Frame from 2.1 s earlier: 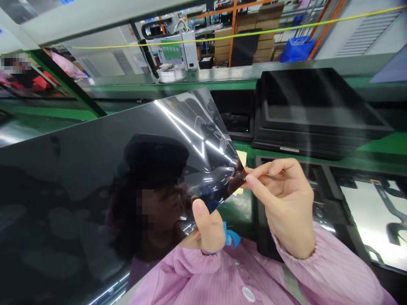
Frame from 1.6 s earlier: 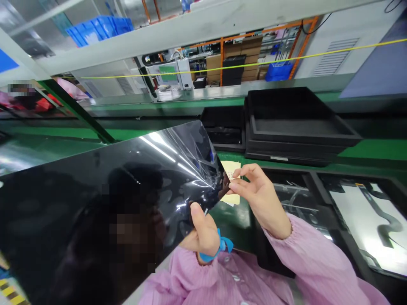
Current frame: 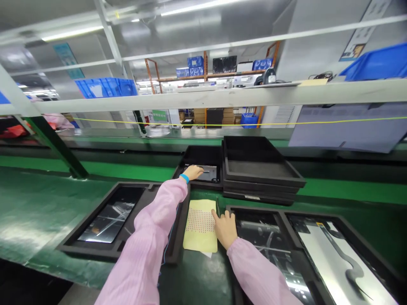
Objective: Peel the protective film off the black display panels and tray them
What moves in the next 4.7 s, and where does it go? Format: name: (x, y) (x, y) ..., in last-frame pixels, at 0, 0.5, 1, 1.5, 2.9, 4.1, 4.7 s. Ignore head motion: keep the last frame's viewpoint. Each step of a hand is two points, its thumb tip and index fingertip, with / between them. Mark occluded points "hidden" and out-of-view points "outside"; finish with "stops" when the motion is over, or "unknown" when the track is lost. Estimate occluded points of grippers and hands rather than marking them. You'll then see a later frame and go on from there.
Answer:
blue pen: (218, 208) (293, 207) outside outside (330, 224) (289, 228) (289, 227)
white printed paper form: (258, 86) (230, 87) (315, 208) (323, 269) (287, 268) (256, 247) (256, 246)
left hand: (206, 173)/(206, 168) (259, 94)/(262, 84) (305, 277)/(304, 269) outside (245, 229)/(251, 223) (279, 304)/(268, 253) (279, 303)/(268, 253)
right hand: (213, 223)/(216, 216) (274, 210)/(276, 213) (382, 212)/(356, 213) (370, 279)/(383, 283) (311, 211)/(304, 207) (252, 217)/(259, 223) (256, 219)/(265, 229)

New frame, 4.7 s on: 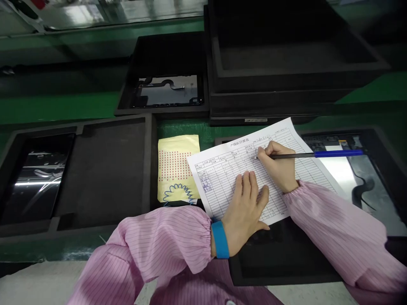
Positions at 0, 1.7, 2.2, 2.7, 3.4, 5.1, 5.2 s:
black display panel with film: hidden hidden hidden (269, 219) hidden hidden outside

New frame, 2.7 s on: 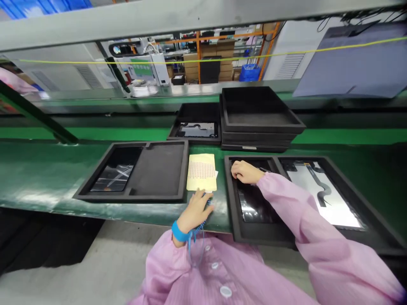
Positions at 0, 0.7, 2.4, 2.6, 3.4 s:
black display panel with film: (258, 195) (308, 187) (264, 198) (253, 211) (273, 198)
left hand: (213, 208)/(215, 199) (256, 217)/(257, 190) (222, 203)/(212, 170) (207, 205)/(199, 175) unknown
right hand: (232, 179)/(234, 177) (358, 128)/(323, 155) unknown

